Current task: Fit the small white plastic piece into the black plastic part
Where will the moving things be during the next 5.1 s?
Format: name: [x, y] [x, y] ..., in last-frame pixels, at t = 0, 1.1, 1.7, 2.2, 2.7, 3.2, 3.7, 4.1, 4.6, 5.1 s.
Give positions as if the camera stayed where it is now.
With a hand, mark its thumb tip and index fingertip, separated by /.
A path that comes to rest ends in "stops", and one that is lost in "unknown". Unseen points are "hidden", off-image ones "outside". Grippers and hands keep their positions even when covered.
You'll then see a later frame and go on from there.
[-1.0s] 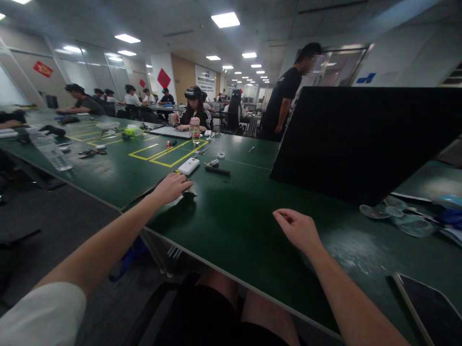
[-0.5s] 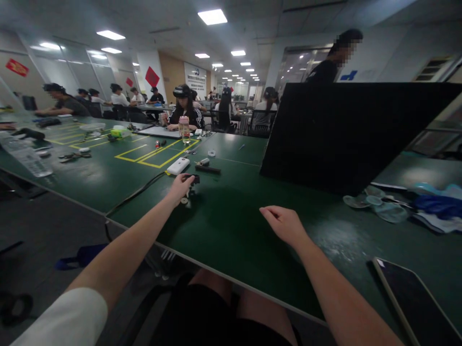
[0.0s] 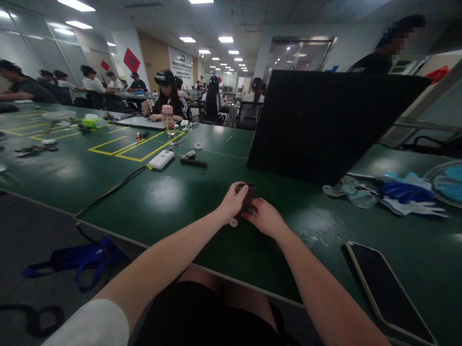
black plastic part: [248, 195] [237, 201] [238, 202] [236, 200] stops
small white plastic ring: [234, 222] [243, 199] [242, 205] [239, 202] [238, 201] [238, 202] hidden hidden hidden hidden
white plastic nozzle piece: hidden hidden [261, 198] [256, 204] [247, 204] stops
left hand: [246, 186]/[245, 183] [239, 209]/[243, 195] [242, 209]/[244, 196] [239, 206]/[240, 194] stops
right hand: [243, 213]/[244, 205] [249, 201]/[244, 200] [255, 200]/[254, 193] [253, 208]/[247, 195] [252, 206]/[246, 198] [252, 201]/[251, 196] [250, 203]/[248, 200] [250, 204]/[248, 193] [252, 196]/[254, 203] [254, 197]/[258, 204]

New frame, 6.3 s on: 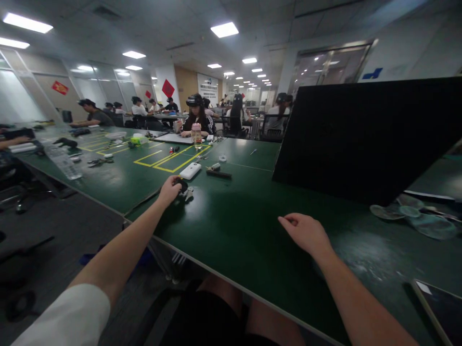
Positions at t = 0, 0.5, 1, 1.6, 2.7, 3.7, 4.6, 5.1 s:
black plastic part: [181, 185] [220, 191] [235, 199] [259, 212] [262, 219] [254, 208] [256, 213] [257, 214]
small white plastic ring: hidden hidden [278, 225] [280, 220] [270, 222] [257, 209] [260, 214] [261, 217]
white plastic nozzle piece: [187, 193] [212, 205] [297, 251] [297, 251] hidden [281, 223] [269, 216] [269, 220]
left hand: [181, 187]/[182, 178] [222, 189]/[221, 185] unknown
right hand: [280, 219]/[283, 223] [281, 219]/[283, 223] [286, 218]/[288, 224] [281, 219]/[280, 224] [275, 220]/[271, 221] [279, 230]/[279, 221] [278, 219]/[274, 217] [277, 221]/[272, 219]

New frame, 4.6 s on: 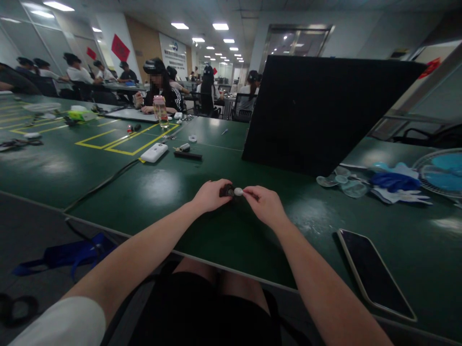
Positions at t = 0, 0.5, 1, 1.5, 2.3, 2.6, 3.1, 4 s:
black plastic part: [227, 190] [227, 192] [228, 192] [218, 187] [151, 167] [169, 166] [242, 185] [223, 180]
small white plastic ring: [230, 191] [232, 194] [233, 194] [221, 189] hidden hidden hidden [249, 196]
white plastic nozzle piece: [239, 192] [239, 196] [240, 195] [229, 191] [168, 183] [170, 180] hidden hidden
left hand: [230, 198]/[232, 185] [231, 198]/[233, 185] [232, 200]/[235, 186] [220, 193]/[220, 181] [155, 174]/[158, 162] [173, 165]/[168, 162] [241, 179]/[236, 176] [225, 188]/[224, 174]
right hand: [247, 194]/[243, 193] [245, 196]/[241, 195] [244, 194]/[247, 200] [248, 188]/[253, 203] [248, 190]/[252, 201] [248, 191]/[252, 204] [236, 212]/[242, 198] [247, 197]/[251, 196]

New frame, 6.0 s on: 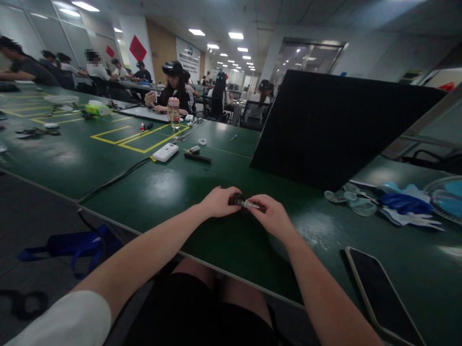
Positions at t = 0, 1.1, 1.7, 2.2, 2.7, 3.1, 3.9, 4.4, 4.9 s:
black plastic part: [235, 199] [234, 200] [197, 178] [172, 164] [254, 197] [233, 183] [241, 197] stops
small white plastic ring: [240, 203] [239, 203] hidden hidden hidden [252, 218] [248, 200] stops
white plastic nozzle piece: [250, 205] [247, 206] [173, 178] [173, 176] [222, 191] [265, 204] [264, 204] [264, 204] [254, 202]
left hand: [240, 208]/[241, 195] [238, 207]/[240, 194] [167, 178]/[178, 170] [174, 163]/[170, 157] [254, 189]/[252, 184] [239, 186]/[235, 177] [245, 207]/[249, 194] stops
right hand: [251, 207]/[248, 203] [264, 191]/[262, 204] [254, 202]/[255, 206] [252, 203]/[253, 207] [247, 213]/[251, 203] [267, 199]/[264, 197] [255, 203]/[251, 201] [261, 207]/[257, 196] [260, 205]/[258, 190]

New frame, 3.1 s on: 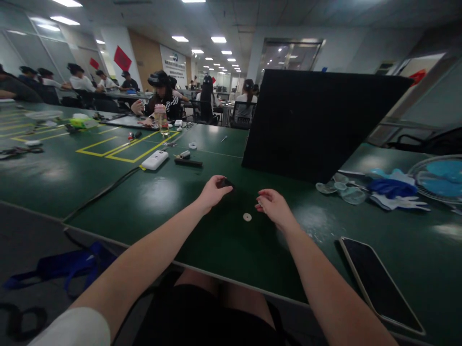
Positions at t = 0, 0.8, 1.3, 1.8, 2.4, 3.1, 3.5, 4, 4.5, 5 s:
black plastic part: [224, 184] [234, 197] [236, 199] [235, 197] [235, 197] [235, 198] [230, 196] [151, 180] [138, 167] [198, 177]
small white plastic ring: [247, 217] [241, 200] [241, 202] [239, 199] [239, 199] [240, 201] [234, 199] hidden hidden hidden
white plastic nozzle piece: [259, 202] [258, 202] [257, 202] [247, 201] [246, 200] [246, 204] [243, 203] [160, 187] [157, 184] [203, 195]
left hand: [231, 186]/[226, 177] [238, 207]/[242, 194] [239, 207]/[240, 193] [238, 205]/[239, 192] [238, 205]/[240, 193] [239, 207]/[240, 193] [233, 205]/[235, 192] [152, 187]/[161, 174] [142, 171]/[140, 160] [204, 184]/[201, 175]
right hand: [260, 196]/[257, 195] [247, 202]/[244, 200] [254, 205]/[249, 195] [252, 203]/[249, 189] [251, 201]/[249, 201] [248, 200]/[251, 203] [252, 193]/[256, 203] [249, 196]/[252, 202] [248, 199]/[251, 203] [245, 204]/[248, 205]

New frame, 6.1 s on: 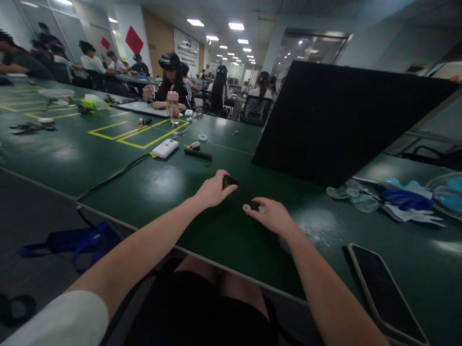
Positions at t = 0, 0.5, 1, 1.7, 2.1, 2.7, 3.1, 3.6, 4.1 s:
black plastic part: [230, 182] [230, 187] [228, 185] [235, 197] [236, 195] [237, 198] [238, 202] [237, 199] [241, 201]
small white plastic ring: [246, 208] [258, 192] [256, 196] [239, 202] [243, 233] [243, 214] [243, 204] [242, 203] hidden
left hand: [235, 186]/[228, 176] [234, 194]/[228, 181] [233, 192]/[227, 179] [238, 207]/[240, 193] [238, 205]/[240, 191] [236, 204]/[239, 191] [242, 214]/[244, 201] [242, 210]/[242, 197] [242, 209]/[244, 196]
right hand: [249, 208]/[251, 202] [250, 208]/[254, 202] [255, 196]/[259, 198] [249, 201]/[246, 206] [247, 203]/[247, 204] [244, 217]/[247, 216] [243, 202]/[246, 204] stops

